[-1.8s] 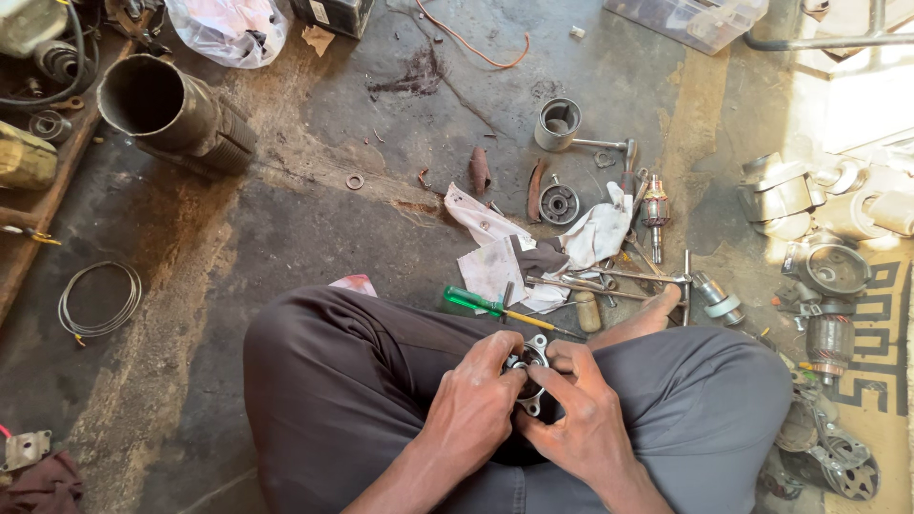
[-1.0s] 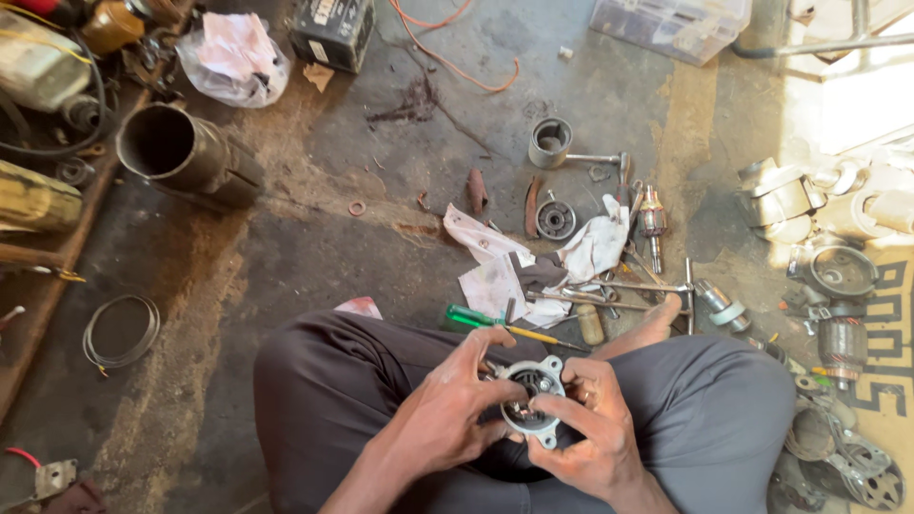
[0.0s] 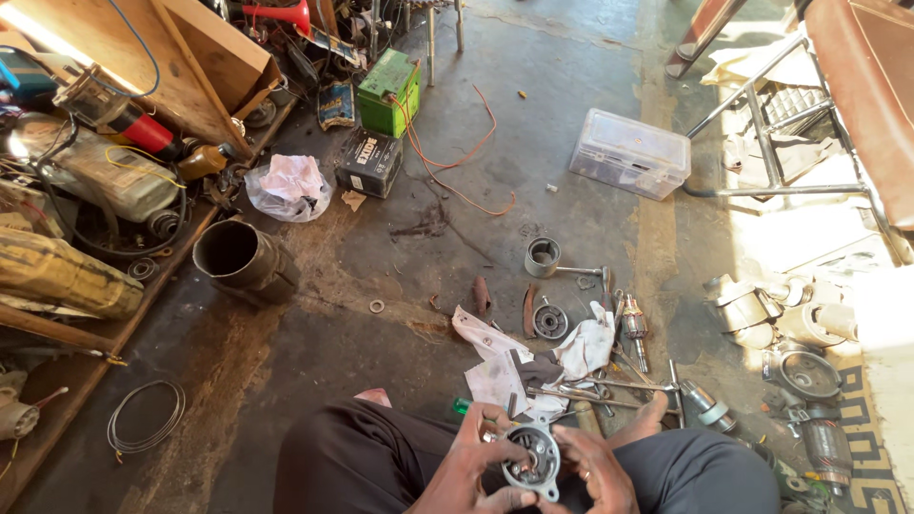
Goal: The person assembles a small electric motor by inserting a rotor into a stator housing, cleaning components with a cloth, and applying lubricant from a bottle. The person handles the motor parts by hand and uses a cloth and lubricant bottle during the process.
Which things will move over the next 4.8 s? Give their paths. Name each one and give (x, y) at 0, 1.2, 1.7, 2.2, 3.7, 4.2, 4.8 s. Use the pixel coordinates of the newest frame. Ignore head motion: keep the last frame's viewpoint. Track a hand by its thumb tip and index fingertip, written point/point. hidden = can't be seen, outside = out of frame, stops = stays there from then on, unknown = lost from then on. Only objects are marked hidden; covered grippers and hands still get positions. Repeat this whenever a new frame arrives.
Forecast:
round silver motor end housing: (528, 457) (452, 354) (416, 340) (420, 340) (472, 368) (484, 374) (489, 380)
small silver metal clip: hidden hidden hidden hidden (546, 397) (525, 390) (499, 392)
dark round motor cover: (550, 321) (550, 321) (563, 338) stops
left hand: (533, 505)/(523, 466) (465, 384)/(453, 362) (435, 369)/(420, 348) (440, 370)/(423, 347) (477, 403)/(470, 373) (470, 413)/(478, 381) (474, 414)/(483, 382)
right hand: (548, 491)/(562, 432) (583, 373)/(590, 371) (584, 369)/(589, 365) (597, 397)/(596, 384) (551, 420)/(545, 398) (557, 398)/(547, 376) (535, 416)/(521, 390)

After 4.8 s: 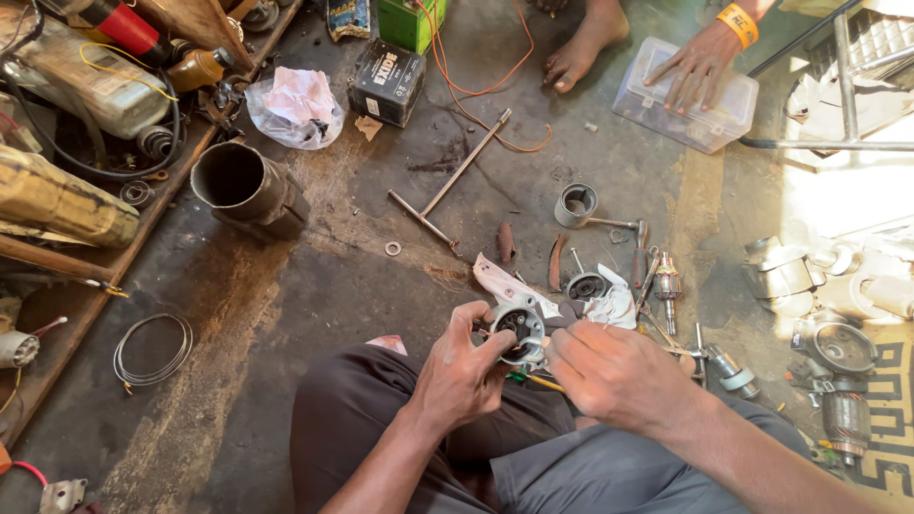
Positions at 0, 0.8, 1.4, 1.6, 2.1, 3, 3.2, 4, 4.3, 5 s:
round silver motor end housing: (518, 334) (514, 328) (514, 323) (516, 322) (512, 319) (560, 344) (546, 333) (474, 311) stops
small silver metal clip: (533, 350) (521, 353) (528, 348) (529, 348) (544, 336) (553, 378) hidden hidden hidden hidden
left hand: (499, 367)/(513, 337) (498, 367)/(509, 334) (501, 354)/(508, 330) (503, 356)/(511, 330) (511, 356)/(511, 328) (556, 411)/(526, 334) (538, 398)/(511, 327) (485, 348)/(475, 327) stops
right hand: (571, 377)/(558, 349) (562, 375)/(538, 349) (560, 373)/(546, 355) (564, 372)/(549, 351) (556, 370)/(568, 303) (566, 382)/(575, 316) (543, 367)/(557, 313) (528, 337)/(532, 293) (584, 342)/(575, 327) (575, 335)/(592, 302)

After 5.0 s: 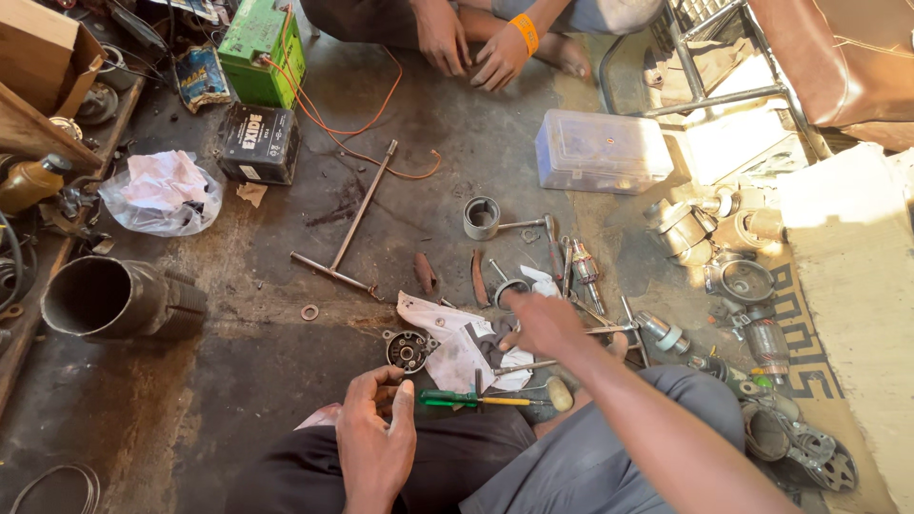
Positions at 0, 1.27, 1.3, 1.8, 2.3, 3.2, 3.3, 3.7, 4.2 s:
motor rotor with steel shaft: (586, 268) (536, 274) (531, 282) (565, 313) hidden hidden hidden (505, 373) hidden
blue and yellow lubricant pouch: (201, 77) (201, 77) (201, 77) (201, 77) (203, 80) (452, 316) (465, 328) (424, 323) (418, 318)
left hand: (407, 387)/(397, 374) (364, 317)/(361, 313) (346, 298)/(342, 294) (190, 125)/(198, 94) (198, 119)/(203, 107) (409, 342)/(404, 332) (421, 351)/(418, 341) (381, 347)/(376, 339) (378, 341)/(371, 330)
right hand: (505, 341)/(513, 304) (527, 302)/(538, 277) (524, 309)/(536, 283) (553, 327)/(569, 299) (555, 353)/(562, 329) (525, 359)/(513, 345) (521, 358)/(513, 342) (516, 371)/(512, 335) (457, 383)/(437, 360)

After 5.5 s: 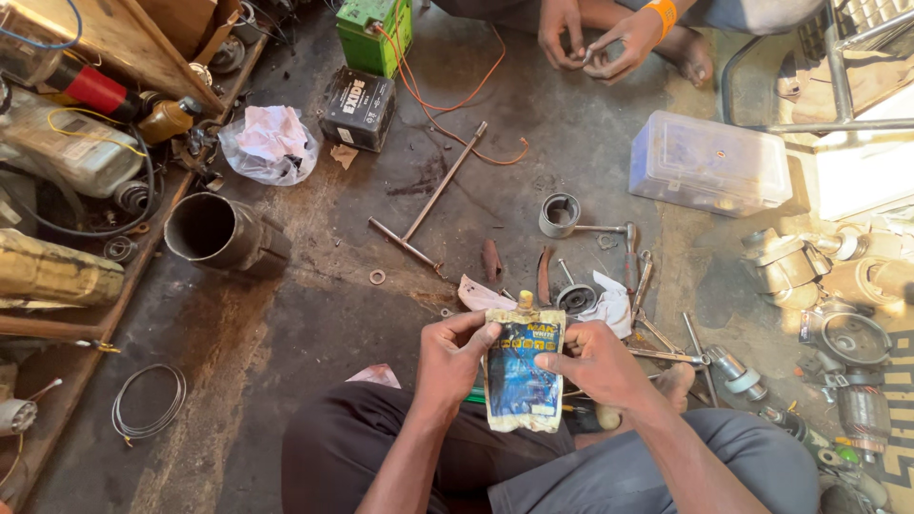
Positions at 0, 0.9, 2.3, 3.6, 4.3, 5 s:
motor rotor with steel shaft: hidden (565, 377) (692, 321) (602, 334) (602, 328) (608, 327)
blue and yellow lubricant pouch: (524, 367) (487, 353) (508, 373) (515, 403) (522, 364) (522, 366)
left hand: (496, 327)/(501, 311) (464, 318)/(470, 309) (502, 333)/(505, 333) (523, 363)/(514, 365) (519, 354)/(519, 348) (514, 360)/(523, 345)
right hand: (536, 361)/(534, 355) (562, 362)/(557, 330) (714, 364)/(686, 285) (612, 348)/(593, 332) (618, 322)/(602, 333) (629, 322)/(597, 328)

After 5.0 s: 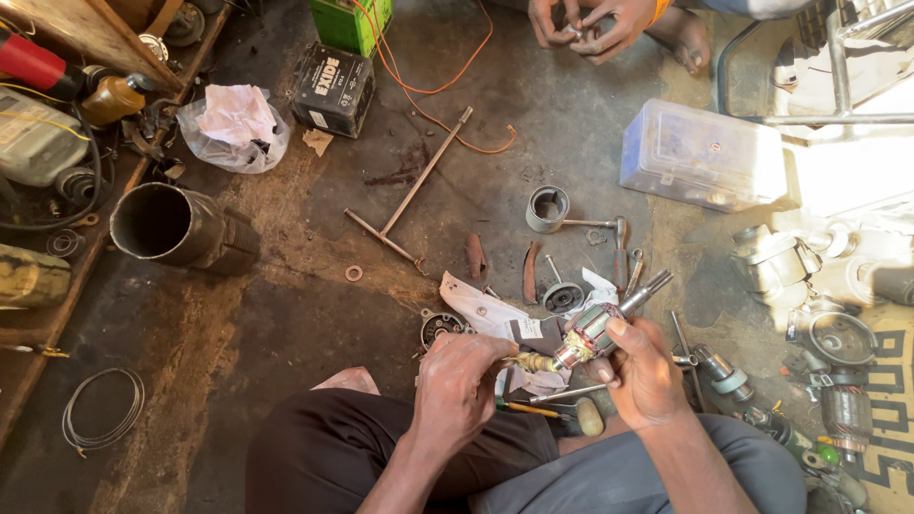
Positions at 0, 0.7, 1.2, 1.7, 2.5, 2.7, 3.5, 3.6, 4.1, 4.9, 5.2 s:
round silver motor end housing: (441, 330) (441, 330) (441, 330) (441, 330) (441, 330) (441, 330) (441, 330) (441, 330) (470, 337) (515, 348) (514, 328)
motor rotor with steel shaft: (598, 328) (617, 343) (642, 320) (610, 335) (595, 347) (607, 345) (679, 298) (684, 297) (676, 288) (665, 293) (665, 283)
blue and yellow lubricant pouch: (508, 374) (511, 373) (507, 370) (510, 374) (505, 369) (506, 368) (595, 374) (588, 375) (557, 386) stops
left hand: (499, 364)/(510, 349) (503, 358)/(508, 351) (498, 356)/(504, 346) (501, 354)/(503, 346) (494, 355)/(497, 342) (494, 355)/(498, 342) (588, 363)/(590, 352) (584, 354)/(582, 338) (474, 330)/(476, 283) (512, 362)/(498, 301) (520, 352)/(498, 287)
right hand: (620, 323)/(587, 328) (640, 363)/(599, 320) (681, 318)/(616, 302) (633, 358)/(592, 315) (611, 354)/(585, 339) (630, 347)/(591, 341) (722, 294)/(667, 292) (729, 293)/(673, 291) (713, 283)/(671, 279) (713, 282)/(658, 296) (703, 288)/(646, 276)

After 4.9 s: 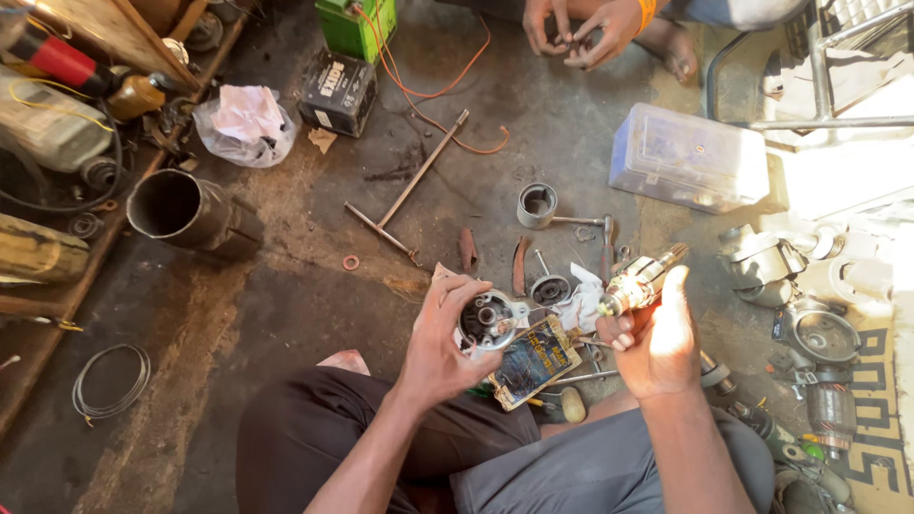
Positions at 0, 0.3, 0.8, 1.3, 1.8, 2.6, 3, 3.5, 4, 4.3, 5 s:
round silver motor end housing: (486, 320) (495, 306) (498, 309) (506, 320) (514, 330) (518, 333) (517, 331) (520, 321) (520, 330) (526, 324) (521, 331)
motor rotor with steel shaft: (641, 281) (640, 271) (600, 297) (550, 310) (556, 314) (543, 322) (540, 323) (574, 303) (637, 291) (605, 306) (552, 308)
small silver metal clip: (537, 314) (524, 303) (529, 308) (534, 323) (540, 338) hidden hidden (553, 335) (551, 361) (557, 346) hidden
left hand: (493, 345)/(480, 285) (500, 334)/(478, 271) (502, 336)/(484, 273) (509, 351)/(500, 277) (510, 362)/(515, 280) (513, 370)/(517, 281) (520, 366)/(509, 277) (515, 350)/(505, 272) (513, 361)/(506, 277) (521, 356)/(512, 274) (528, 364)/(512, 281)
right hand: (686, 271)/(634, 284) (675, 276)/(622, 265) (599, 321)/(614, 271) (547, 333)/(562, 292) (558, 327)/(566, 292) (548, 337)/(549, 300) (544, 341)/(550, 305) (585, 313)/(584, 285) (666, 286)/(638, 271) (623, 302)/(610, 289) (542, 314)/(560, 297)

